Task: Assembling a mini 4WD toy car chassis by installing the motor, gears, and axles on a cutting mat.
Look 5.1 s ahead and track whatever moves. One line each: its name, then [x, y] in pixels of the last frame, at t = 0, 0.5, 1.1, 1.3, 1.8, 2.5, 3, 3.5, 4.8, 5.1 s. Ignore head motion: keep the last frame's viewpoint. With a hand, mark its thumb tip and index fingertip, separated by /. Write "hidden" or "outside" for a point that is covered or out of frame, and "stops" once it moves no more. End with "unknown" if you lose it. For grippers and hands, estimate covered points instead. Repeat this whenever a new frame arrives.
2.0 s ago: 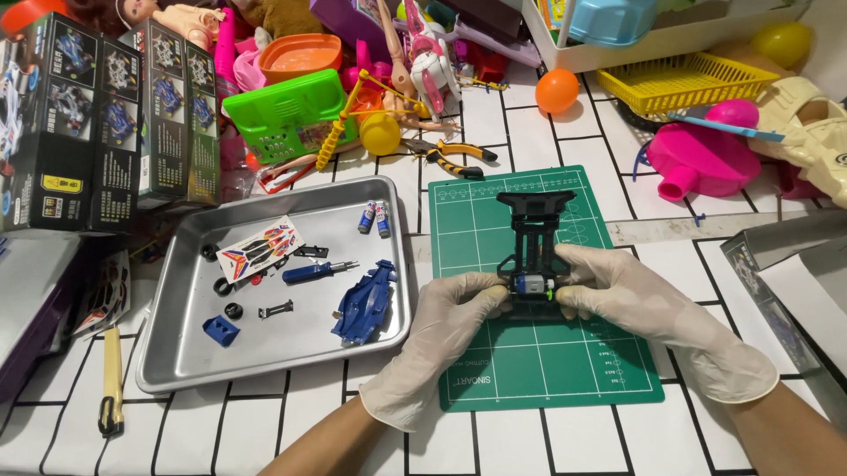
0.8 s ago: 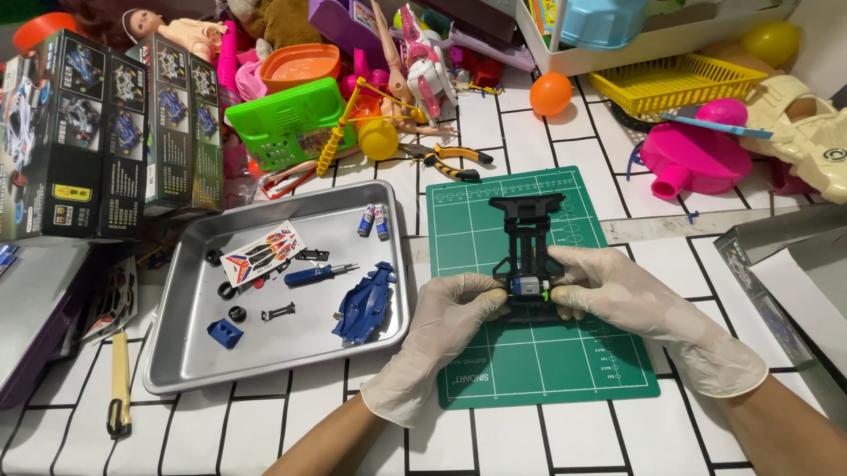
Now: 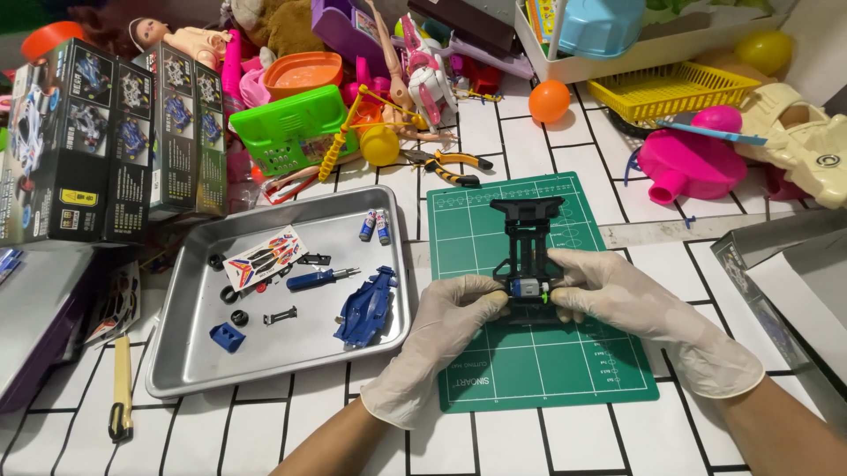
left hand: [508, 301]/[509, 287] [504, 295]/[507, 277] [501, 289]/[506, 271] [503, 290]/[505, 270] [508, 296]/[503, 277] [509, 300]/[503, 280] [509, 299]/[503, 280] [498, 282]/[505, 269] [505, 291]/[504, 280] [504, 294]/[502, 281]

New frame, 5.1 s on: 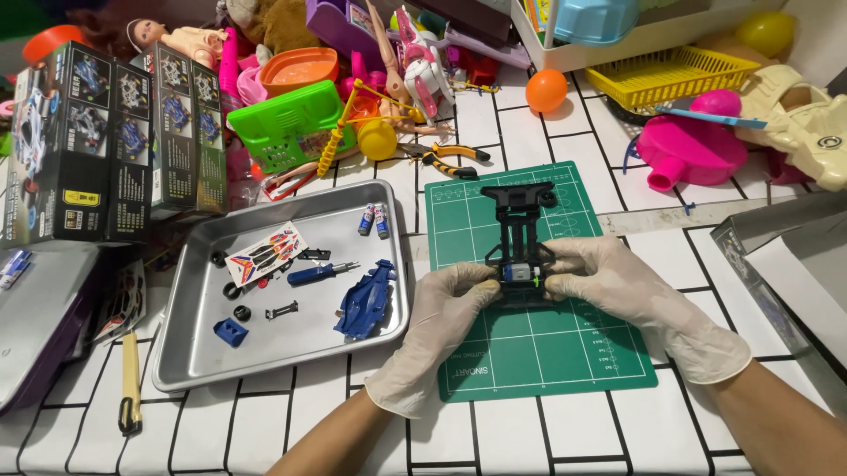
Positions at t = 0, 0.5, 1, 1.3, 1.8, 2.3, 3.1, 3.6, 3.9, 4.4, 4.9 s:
small black rubber tire: [232, 291] [232, 291] [232, 291] [232, 291] [232, 291] [232, 291] [232, 291] [232, 291] [232, 291] [232, 291] [310, 279]
left hand: [499, 286]/[497, 272] [501, 284]/[500, 273] [498, 276]/[500, 262] [498, 280]/[499, 263] [497, 287]/[496, 276] [499, 283]/[498, 276] [493, 280]/[498, 276] [496, 278]/[502, 273] [496, 275]/[507, 253] [402, 250]/[398, 222] [238, 295]/[230, 276]
right hand: [541, 287]/[525, 248] [541, 286]/[524, 246] [543, 281]/[531, 240] [543, 286]/[527, 243] [543, 290]/[525, 246] [542, 287]/[524, 244] [537, 289]/[524, 243] [537, 288]/[524, 246] [547, 274]/[533, 235] [553, 265]/[544, 230] [551, 264]/[546, 228]

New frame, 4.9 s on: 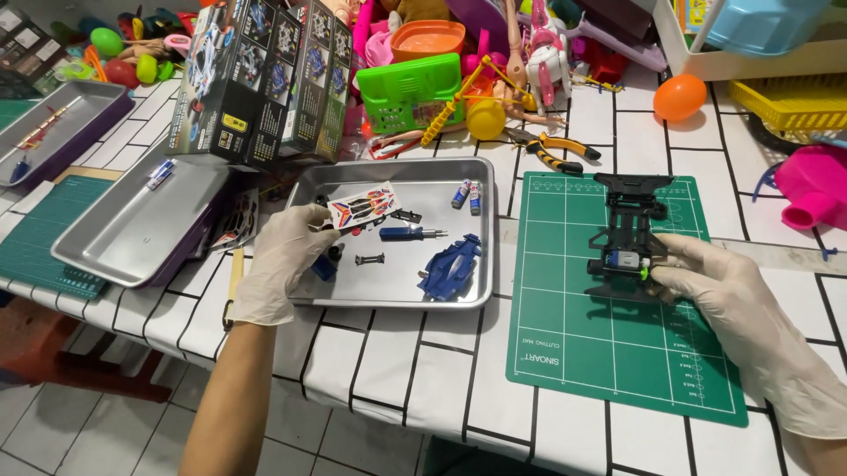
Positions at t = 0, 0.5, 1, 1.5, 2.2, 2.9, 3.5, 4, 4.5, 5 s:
black toy car chassis with motor: [629, 238] [631, 235] [654, 223] [641, 226] [653, 238] stops
small black rubber tire: [406, 235] [492, 240] [596, 247] [600, 256] [617, 276] stops
left hand: [336, 235]/[332, 217] [389, 209]/[391, 187] [591, 247]/[605, 230] [595, 262]/[604, 245] [617, 286]/[615, 262] [619, 292]/[614, 268] [617, 284]/[616, 266] [615, 287]/[615, 271] [619, 286]/[618, 268] [619, 296]/[613, 274]
right hand: [657, 271]/[656, 235] [662, 271]/[658, 229] [681, 256]/[662, 222] [669, 262]/[658, 226] [627, 294]/[650, 243] [622, 292]/[650, 247] [622, 286]/[653, 242] [619, 293]/[649, 245] [624, 289]/[653, 241] [616, 294]/[647, 243]

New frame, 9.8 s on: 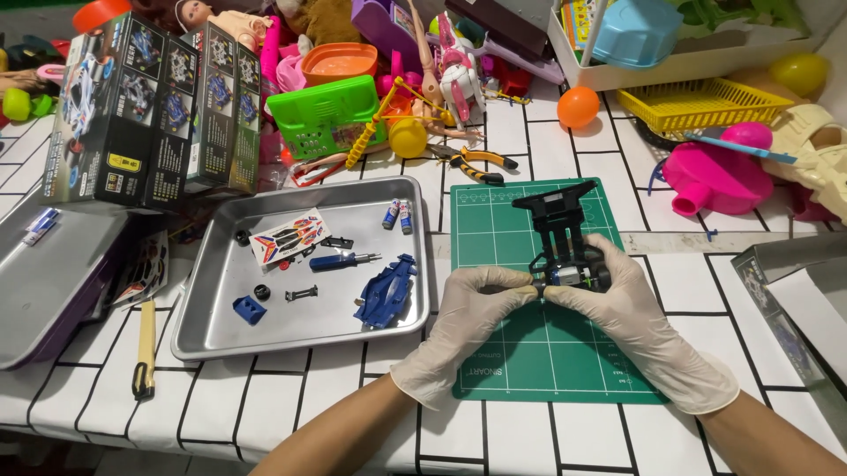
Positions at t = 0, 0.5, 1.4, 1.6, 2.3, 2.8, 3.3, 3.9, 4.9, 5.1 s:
small black rubber tire: [539, 286] [541, 286] [542, 281] [541, 285] [544, 284] [542, 282] [542, 285] [535, 269] hidden hidden
left hand: [539, 296]/[532, 277] [542, 296]/[535, 279] [544, 295]/[534, 272] [543, 296]/[533, 274] [543, 296]/[535, 275] [542, 291]/[535, 273] [544, 293]/[536, 274] [538, 278]/[534, 257] [528, 263]/[526, 253] [541, 266]/[535, 254]
right hand: [540, 296]/[561, 244] [540, 296]/[562, 240] [544, 287]/[564, 242] [546, 291]/[565, 248] [549, 292]/[570, 246] [543, 289]/[561, 243] [545, 291]/[560, 244] [574, 240]/[555, 224] [570, 259]/[562, 241] [561, 269]/[553, 251]

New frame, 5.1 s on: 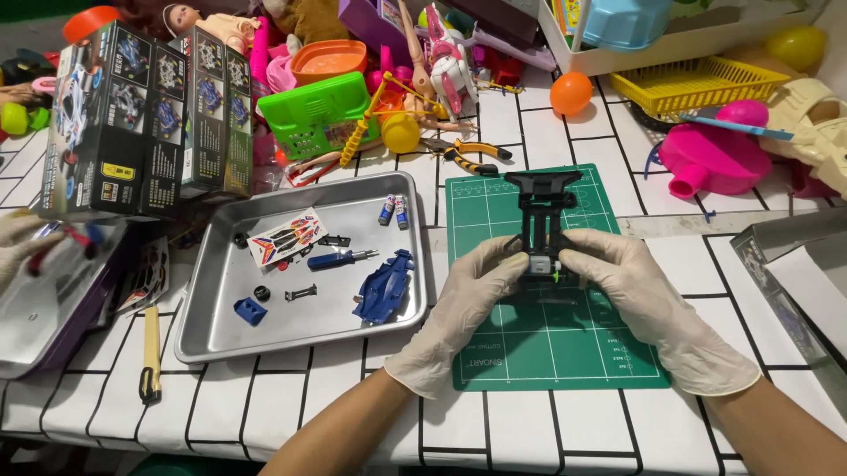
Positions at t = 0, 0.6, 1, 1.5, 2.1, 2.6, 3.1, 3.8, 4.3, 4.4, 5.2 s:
black toy car chassis with motor: [541, 235] [518, 232] [520, 233] [518, 235] [516, 230] [519, 232] [533, 238] [545, 249] stops
left hand: [535, 255]/[530, 243] [516, 249]/[511, 244] [518, 250]/[513, 247] [509, 252]/[511, 244] [501, 247]/[508, 239] [517, 261]/[514, 240] [527, 272]/[525, 243] [518, 261]/[521, 256] [519, 262]/[521, 251] [518, 262]/[521, 251] [515, 266]/[517, 246]
right hand: [556, 258]/[548, 240] [555, 271]/[552, 224] [554, 280]/[553, 224] [560, 274]/[551, 229] [556, 278]/[547, 231] [557, 268]/[547, 232] [566, 256]/[557, 239] [576, 254]/[564, 239] stops

